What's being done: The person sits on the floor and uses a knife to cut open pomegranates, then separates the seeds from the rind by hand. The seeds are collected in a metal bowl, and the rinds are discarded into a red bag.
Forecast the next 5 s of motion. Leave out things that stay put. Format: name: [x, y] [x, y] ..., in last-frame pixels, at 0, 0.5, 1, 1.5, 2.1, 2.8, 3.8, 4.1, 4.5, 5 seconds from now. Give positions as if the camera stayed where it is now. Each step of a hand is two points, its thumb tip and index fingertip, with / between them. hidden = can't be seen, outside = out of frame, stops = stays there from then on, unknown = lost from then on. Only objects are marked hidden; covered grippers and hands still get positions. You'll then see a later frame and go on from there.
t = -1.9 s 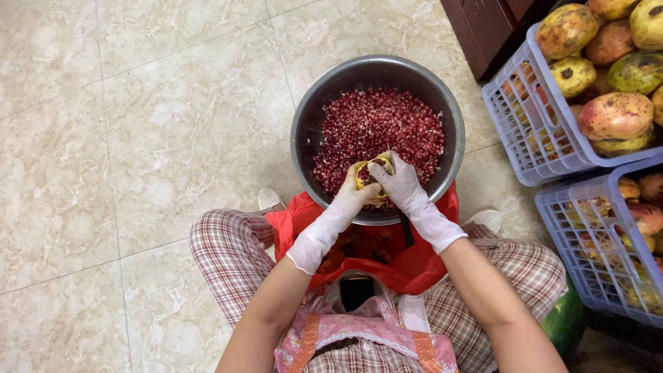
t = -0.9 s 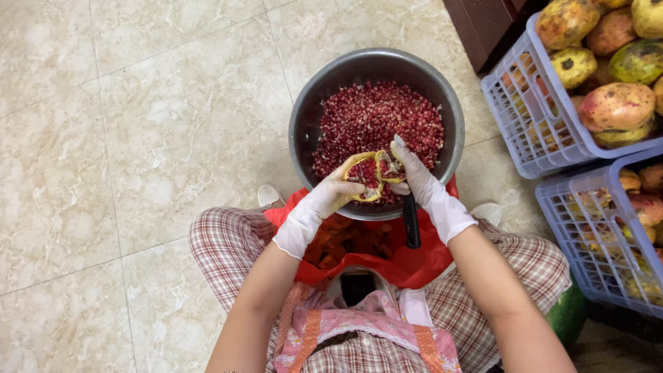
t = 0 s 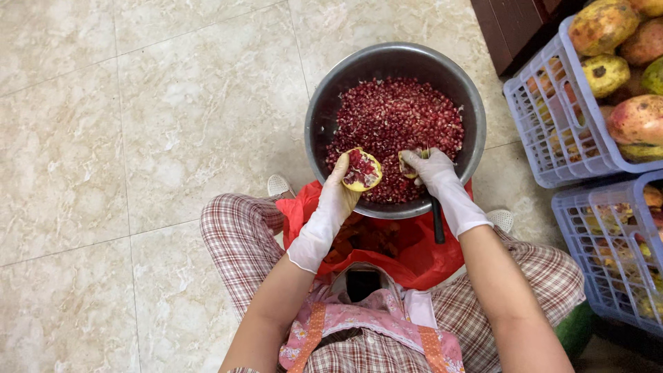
black-handled knife: [435, 202] [417, 209] [403, 197] [406, 201] [419, 219] hidden [408, 216] [439, 143] [403, 156] [438, 152]
larger pomegranate half: [360, 170] [385, 163] [380, 161] [363, 149] [362, 151] [359, 159] [374, 158] [365, 144] [371, 150] [375, 145]
smaller pomegranate half: [412, 164] hidden hidden hidden [426, 168] stops
left hand: [341, 157]/[356, 151] [388, 180]/[378, 145] [376, 170]/[374, 151] [352, 142]/[348, 144] [358, 138]/[359, 131] [352, 143]/[366, 154] [365, 133]/[383, 143] [347, 123]/[365, 126] [351, 128]/[372, 133] [359, 136]/[377, 130]
right hand: [401, 150]/[410, 159] [390, 156]/[385, 152] [392, 150]/[384, 145] [394, 149]/[393, 137] [380, 173]/[385, 144] [379, 183]/[377, 143] [379, 152]/[379, 143] [462, 119]/[444, 122] [403, 179]/[398, 160] [415, 174]/[406, 175]

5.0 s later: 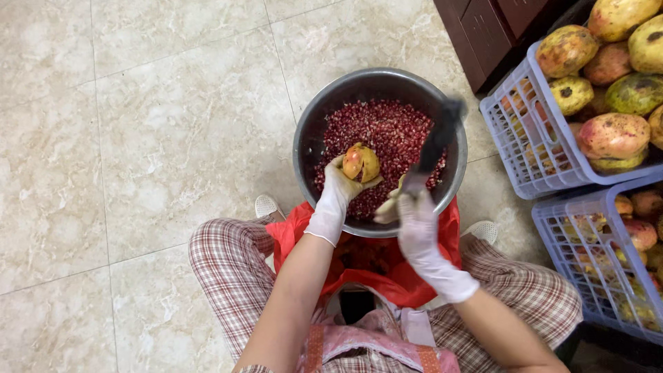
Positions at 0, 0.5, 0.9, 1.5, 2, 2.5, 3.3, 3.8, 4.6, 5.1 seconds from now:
black-handled knife: [423, 170] [388, 159] [396, 158] [400, 166] [391, 157] [421, 149] [390, 164] [376, 171] [370, 179] [368, 180]
left hand: [344, 155]/[363, 148] [344, 151]/[361, 146] [351, 146]/[360, 146] [350, 149]/[365, 143] [363, 148]/[365, 141] [358, 145]/[365, 144] [363, 152]/[367, 155] [345, 147]/[360, 139] stops
right hand: [402, 193]/[393, 193] [387, 199]/[378, 208] [392, 189]/[383, 199] [392, 195]/[384, 204] [398, 196]/[392, 209] [411, 188]/[402, 194] [402, 194]/[395, 199] [384, 199]/[380, 206] [383, 208]/[377, 215] [378, 213]/[374, 222]

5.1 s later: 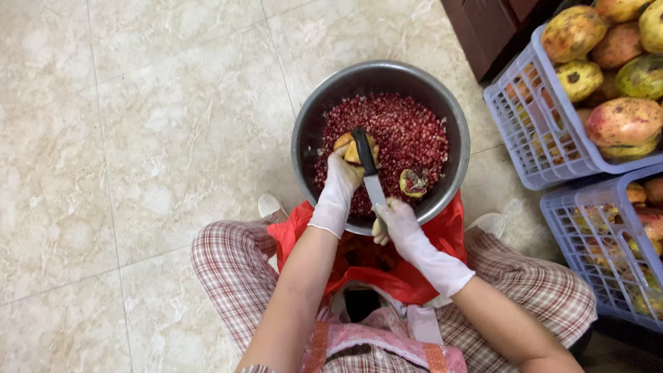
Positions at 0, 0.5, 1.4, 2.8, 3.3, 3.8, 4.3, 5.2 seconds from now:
black-handled knife: [371, 174] [388, 164] [379, 167] [382, 159] [417, 148] [470, 192] [443, 200] [403, 169]
larger pomegranate half: [354, 148] [358, 152] [358, 147] [362, 150] [349, 144] [366, 147] [377, 164] [370, 171]
left hand: [347, 139]/[364, 129] [353, 144]/[366, 134] [348, 130]/[364, 132] [344, 134]/[361, 136] [334, 125]/[349, 127] [350, 165]/[367, 149] [379, 173]/[376, 155] [367, 160]/[364, 152]
right hand: [382, 208]/[378, 217] [389, 198]/[383, 206] [390, 193]/[384, 202] [389, 199]/[384, 206] [406, 186]/[396, 190] [419, 171]/[429, 168] [403, 177]/[412, 174] [398, 173]/[390, 164]

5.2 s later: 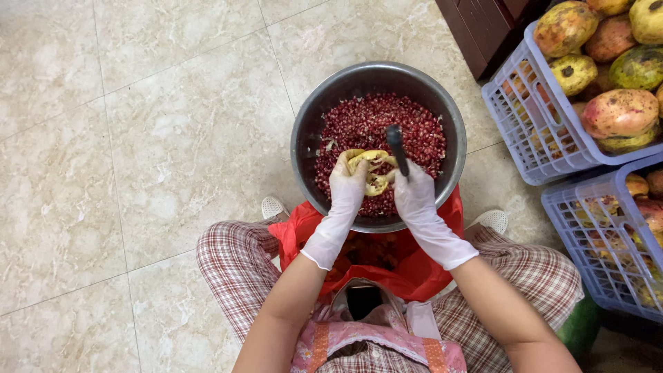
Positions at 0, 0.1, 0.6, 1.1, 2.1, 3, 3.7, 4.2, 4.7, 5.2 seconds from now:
black-handled knife: [403, 168] [394, 165] [411, 145] [398, 149] [401, 152] [387, 152] [390, 152] [389, 146] [384, 148] [397, 147]
larger pomegranate half: [371, 171] [369, 174] [366, 170] [354, 158] [362, 165] [361, 167] [350, 166] [355, 167] [365, 165] [364, 171]
left hand: [367, 160]/[365, 153] [369, 161]/[365, 154] [365, 159]/[362, 153] [348, 151]/[343, 142] [356, 164]/[360, 159] [351, 168]/[356, 161] [343, 166]/[351, 160] [348, 167]/[350, 158] [361, 173]/[361, 159] [357, 173]/[356, 160]
right hand: [398, 173]/[390, 164] [394, 167]/[391, 155] [389, 160]/[387, 157] [382, 168]/[381, 162] [387, 167]/[382, 169] [374, 177]/[374, 173] [374, 177]/[374, 173] [367, 182]/[384, 168] [376, 175]/[385, 166] [384, 167]/[385, 162]

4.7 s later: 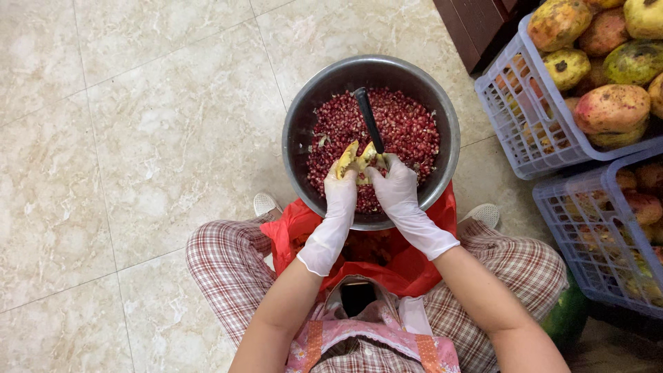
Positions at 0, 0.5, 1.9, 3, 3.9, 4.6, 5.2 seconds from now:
black-handled knife: [377, 143] [390, 142] [447, 120] [494, 169] [398, 196] [400, 195] [393, 160]
larger pomegranate half: [357, 161] [357, 166] [332, 219] hidden hidden hidden hidden
smaller pomegranate half: hidden hidden [405, 176] [402, 179] [357, 211] [369, 198] [368, 166]
left hand: [354, 168]/[354, 154] [350, 168]/[349, 155] [325, 221]/[328, 209] [407, 181]/[390, 163] [372, 221]/[356, 190] [353, 180]/[355, 179] [377, 151]/[367, 150]
right hand: [369, 170]/[378, 161] [377, 162]/[378, 157] [436, 129]/[414, 125] [460, 166]/[462, 149] [380, 195]/[373, 193] [375, 212]/[382, 193] [379, 163]/[379, 164]

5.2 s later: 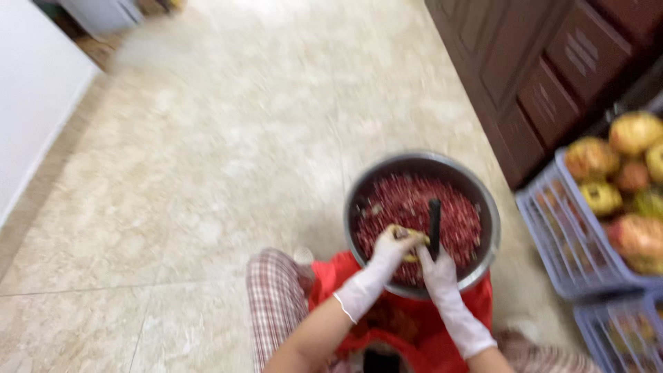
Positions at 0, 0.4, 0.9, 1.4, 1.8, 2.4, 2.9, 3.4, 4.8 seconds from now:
black-handled knife: [433, 247] [432, 229] [431, 229] [434, 226] [442, 228] [435, 242] [429, 246] [422, 250] [419, 245]
smaller pomegranate half: [410, 245] [406, 235] [406, 236] [410, 231] [414, 233] [404, 247] [400, 251] [399, 251] [398, 241]
left hand: [420, 235]/[410, 232] [415, 215]/[406, 220] [412, 214]/[400, 215] [410, 208]/[406, 215] [409, 214]/[410, 219] [407, 237]/[399, 238] [403, 239]/[398, 242] [400, 240]/[396, 243] [400, 229]/[396, 232]
right hand: [420, 245]/[419, 247] [419, 221]/[416, 232] [420, 221]/[415, 236] [424, 219]/[416, 229] [427, 233]/[420, 224] [409, 251]/[418, 240] [409, 253]/[410, 248] stops

